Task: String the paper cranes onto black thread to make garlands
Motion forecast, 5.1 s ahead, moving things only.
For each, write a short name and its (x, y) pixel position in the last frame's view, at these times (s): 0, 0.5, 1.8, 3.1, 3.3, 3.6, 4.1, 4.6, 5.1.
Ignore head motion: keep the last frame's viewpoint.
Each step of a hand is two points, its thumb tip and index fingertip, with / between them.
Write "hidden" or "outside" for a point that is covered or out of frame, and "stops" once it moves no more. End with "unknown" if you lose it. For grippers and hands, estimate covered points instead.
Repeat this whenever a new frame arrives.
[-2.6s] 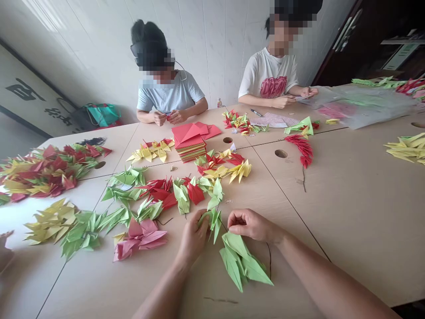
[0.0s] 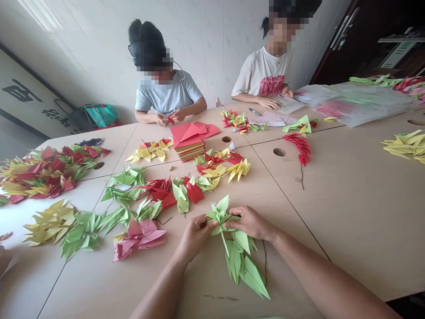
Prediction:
green paper crane garland on black thread: (234, 243) (233, 237) (225, 229) (224, 229) (225, 231) (224, 229) (224, 227) (227, 224) (227, 225)
left hand: (220, 220)/(214, 231) (212, 212)/(207, 223) (217, 222)/(213, 214) (222, 221)/(223, 227) (222, 222)/(219, 232) (219, 220)/(222, 228) (218, 219)/(219, 227) (227, 229)/(222, 218) (226, 230)/(226, 225)
right hand: (222, 226)/(221, 227) (229, 217)/(229, 214) (227, 224)/(230, 224) (223, 221)/(223, 224) (222, 221)/(222, 223) (224, 218)/(233, 228) (224, 216)/(232, 222) (227, 208)/(234, 218) (228, 206)/(232, 215)

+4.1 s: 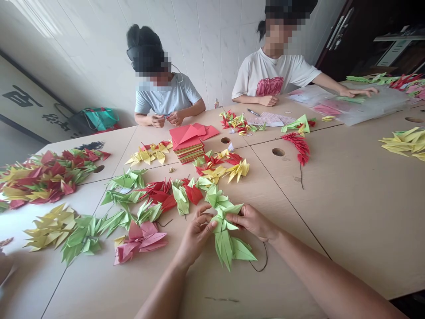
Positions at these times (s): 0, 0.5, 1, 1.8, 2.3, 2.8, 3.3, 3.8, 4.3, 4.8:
left hand: (218, 220)/(219, 229) (228, 230)/(222, 219) (226, 231)/(226, 226) (219, 223)/(220, 219) (218, 219)/(220, 218) (217, 221)/(220, 214) (216, 218)/(220, 215) (229, 238)/(227, 215) (225, 224)/(223, 218) (221, 224)/(217, 216)
right hand: (224, 217)/(232, 223) (227, 209)/(235, 219) (228, 207)/(233, 216) (224, 221)/(225, 223) (223, 242)/(219, 226) (223, 242)/(220, 226) (223, 224)/(222, 226) (224, 219)/(231, 227) (223, 224)/(232, 229) (224, 220)/(230, 224)

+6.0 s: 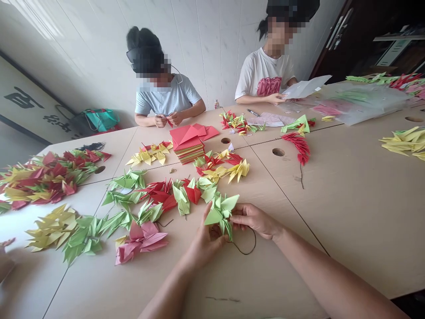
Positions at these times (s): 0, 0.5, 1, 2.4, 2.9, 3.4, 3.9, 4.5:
green paper crane garland on black thread: (222, 215) (214, 212) (219, 208) (225, 211) (232, 211) (229, 245) (219, 254) (216, 265)
left hand: (230, 235)/(217, 203) (223, 224)/(221, 233) (217, 218)/(212, 211) (214, 219)/(212, 234) (215, 224)/(210, 237) (209, 215)/(208, 213) (202, 212)/(203, 201) (230, 240)/(228, 216)
right hand: (228, 218)/(225, 218) (228, 233)/(217, 217) (234, 215)/(235, 221) (235, 210)/(239, 219) (243, 209)/(258, 218) (258, 241)/(257, 241) (228, 254)/(216, 230) (245, 207)/(237, 199)

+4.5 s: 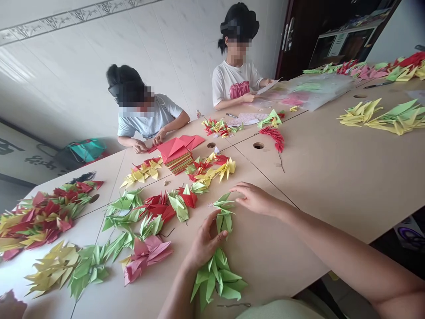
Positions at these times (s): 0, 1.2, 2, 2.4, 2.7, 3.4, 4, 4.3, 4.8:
green paper crane garland on black thread: (219, 257) (234, 247) (238, 227) (239, 223) (239, 218) (240, 210) (243, 227) (238, 225) (235, 216)
left hand: (227, 231)/(223, 211) (226, 248)/(231, 222) (225, 241)/(227, 219) (223, 235)/(221, 209) (223, 236)/(220, 210) (232, 238)/(232, 224) (241, 252)/(244, 232) (210, 199)/(207, 196) (216, 189)/(217, 190)
right hand: (236, 200)/(228, 194) (237, 209)/(235, 203) (236, 205)/(232, 206) (230, 217)/(230, 219) (237, 222)/(234, 213) (256, 181)/(259, 167) (223, 196)/(222, 193) (218, 191)/(217, 188) (220, 187)/(224, 188)

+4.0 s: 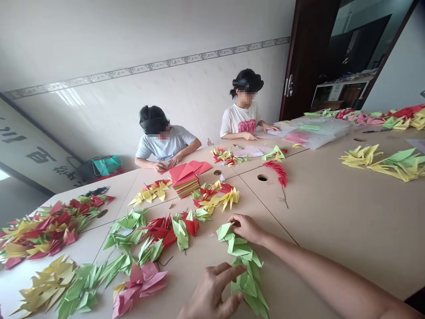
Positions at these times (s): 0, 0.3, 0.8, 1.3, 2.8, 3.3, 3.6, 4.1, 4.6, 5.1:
green paper crane garland on black thread: (244, 264) (239, 260) (236, 249) (233, 246) (225, 235) (227, 240) (228, 239) (227, 235) stops
left hand: (240, 291)/(244, 268) (213, 227)/(210, 224) (219, 217)/(221, 219) (224, 222)/(221, 223) (220, 221)/(225, 224) (222, 225)/(226, 218) (224, 226)/(224, 213) (221, 224)/(222, 214) (219, 220)/(222, 214) (218, 218)/(222, 217)
right hand: (226, 226)/(225, 223) (221, 219)/(221, 217) (223, 215)/(227, 218) (222, 223)/(234, 228) (224, 221)/(230, 230) (223, 227)/(230, 234) (223, 224)/(230, 236) (225, 215)/(226, 224) (226, 216)/(221, 217) (226, 221)/(222, 218)

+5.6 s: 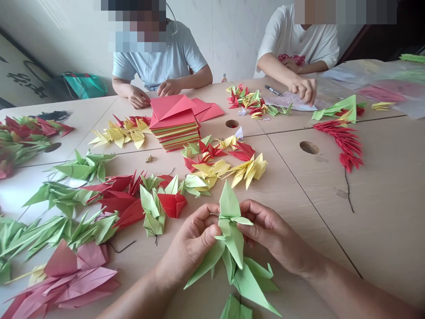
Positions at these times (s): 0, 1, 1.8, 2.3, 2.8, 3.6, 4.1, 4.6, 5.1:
green paper crane garland on black thread: (234, 255) (235, 254) (229, 255) (232, 253) (234, 252) (228, 272) (231, 299) (232, 309) (230, 290)
left hand: (221, 225)/(227, 218) (237, 228)/(232, 222) (228, 226)/(223, 210) (223, 221)/(225, 205) (209, 209)/(224, 204) (215, 226)/(218, 202) (214, 209)/(225, 206) (219, 233)/(221, 203) (223, 222)/(222, 199)
right hand: (235, 221)/(235, 222) (231, 225)/(234, 230) (249, 208)/(243, 238) (243, 205)/(241, 220) (251, 193)/(246, 201) (234, 223)/(229, 205) (236, 226)/(218, 217) (236, 230)/(226, 211) (230, 246)/(220, 205)

